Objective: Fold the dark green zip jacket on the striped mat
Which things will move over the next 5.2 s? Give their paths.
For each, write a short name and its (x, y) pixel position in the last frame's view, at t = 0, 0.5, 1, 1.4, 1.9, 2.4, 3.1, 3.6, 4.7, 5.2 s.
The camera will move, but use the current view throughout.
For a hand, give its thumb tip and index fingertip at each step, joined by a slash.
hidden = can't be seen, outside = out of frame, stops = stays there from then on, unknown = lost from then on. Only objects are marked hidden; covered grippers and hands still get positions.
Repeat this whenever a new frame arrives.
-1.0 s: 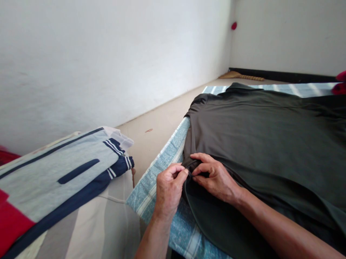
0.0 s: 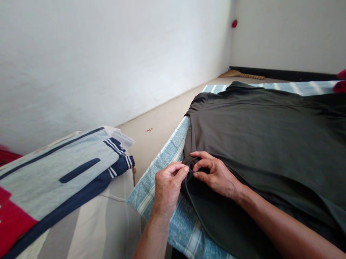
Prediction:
left hand: (188, 168)/(188, 167) (189, 170)/(188, 167) (188, 173)/(186, 166) (188, 173)/(186, 167) (189, 174)/(187, 167) (189, 175)/(186, 167) (190, 173)/(186, 168) (191, 174)/(187, 170) (187, 174)/(185, 170) (186, 175)/(185, 171)

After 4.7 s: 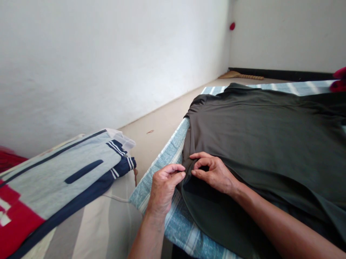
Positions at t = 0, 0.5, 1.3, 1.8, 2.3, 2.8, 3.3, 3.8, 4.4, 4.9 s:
dark green zip jacket: (264, 142) (265, 143) (266, 143) (266, 144) (264, 146) (264, 146) (269, 147) (275, 154) (264, 156) (253, 145)
left hand: (186, 173)/(185, 169) (185, 174)/(185, 170) (186, 174)/(185, 170) (186, 174)/(185, 170) (187, 175)/(184, 170) (189, 178)/(181, 163) (180, 179)/(185, 166) (164, 185)/(170, 173) (152, 204)/(157, 203) (175, 188)/(174, 179)
right hand: (193, 172)/(194, 175) (193, 173)/(195, 175) (193, 173)/(195, 175) (193, 173)/(195, 175) (197, 164)/(196, 169) (221, 166)/(220, 163) (237, 168)/(234, 169) (248, 214)/(247, 225) (251, 250)/outside (237, 246)/(243, 249)

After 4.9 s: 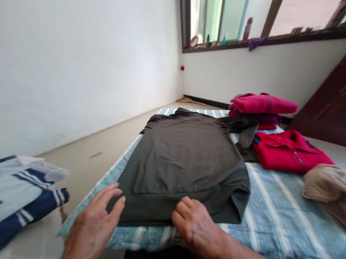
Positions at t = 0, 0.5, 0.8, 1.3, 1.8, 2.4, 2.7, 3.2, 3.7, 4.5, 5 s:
left hand: (124, 198)/(123, 193) (153, 190)/(150, 181) (154, 191)/(151, 180) (153, 191)/(152, 180) (154, 191)/(151, 181) (158, 196)/(153, 183) (163, 213)/(164, 199) (164, 216)/(170, 214) (169, 218)/(174, 224) (139, 195)/(141, 190) unknown
right hand: (175, 229)/(178, 227) (220, 201)/(209, 192) (245, 200)/(233, 189) (245, 202)/(240, 196) (267, 217)/(262, 215) (268, 225)/(264, 223) (244, 221)/(240, 216) (205, 221)/(196, 224) (209, 224)/(199, 224) (252, 188)/(254, 188) (252, 194)/(257, 207)

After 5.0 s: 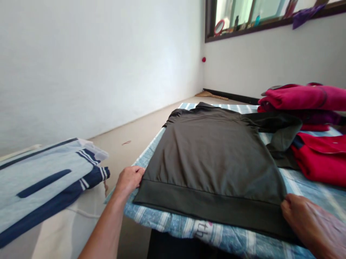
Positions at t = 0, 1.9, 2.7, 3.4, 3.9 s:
right hand: (284, 202)/(290, 217) (254, 210)/(249, 206) (227, 217)/(227, 228) (226, 219)/(228, 230) (220, 207)/(221, 182)

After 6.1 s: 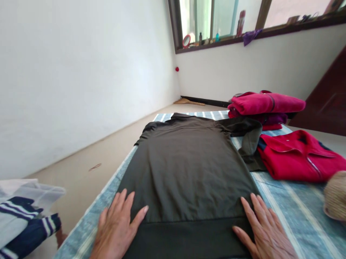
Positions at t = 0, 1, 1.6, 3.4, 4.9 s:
dark green zip jacket: (185, 165) (184, 160) (189, 164) (182, 150) (179, 147)
left hand: (141, 208)/(133, 194) (160, 194)/(156, 179) (154, 192)/(154, 178) (200, 179)/(201, 167) (200, 142)/(194, 136)
right hand: (235, 228)/(242, 201) (224, 134)/(229, 138) (229, 136)/(232, 138) (208, 158)/(214, 148) (204, 122)/(206, 119)

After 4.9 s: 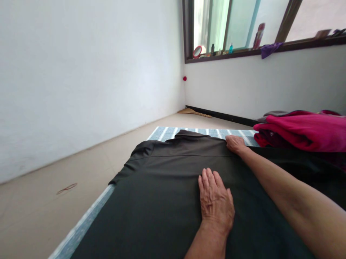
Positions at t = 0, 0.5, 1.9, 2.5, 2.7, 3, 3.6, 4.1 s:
left hand: (228, 188)/(216, 172) (228, 187)/(215, 175) (227, 192)/(224, 176) (227, 186)/(220, 173) stops
right hand: (225, 144)/(227, 141) (210, 146)/(211, 145) (161, 150)/(166, 147) (223, 158)/(224, 152) (224, 156)/(227, 150) (223, 161)/(225, 151) (229, 149)/(232, 149) (223, 163)/(226, 154)

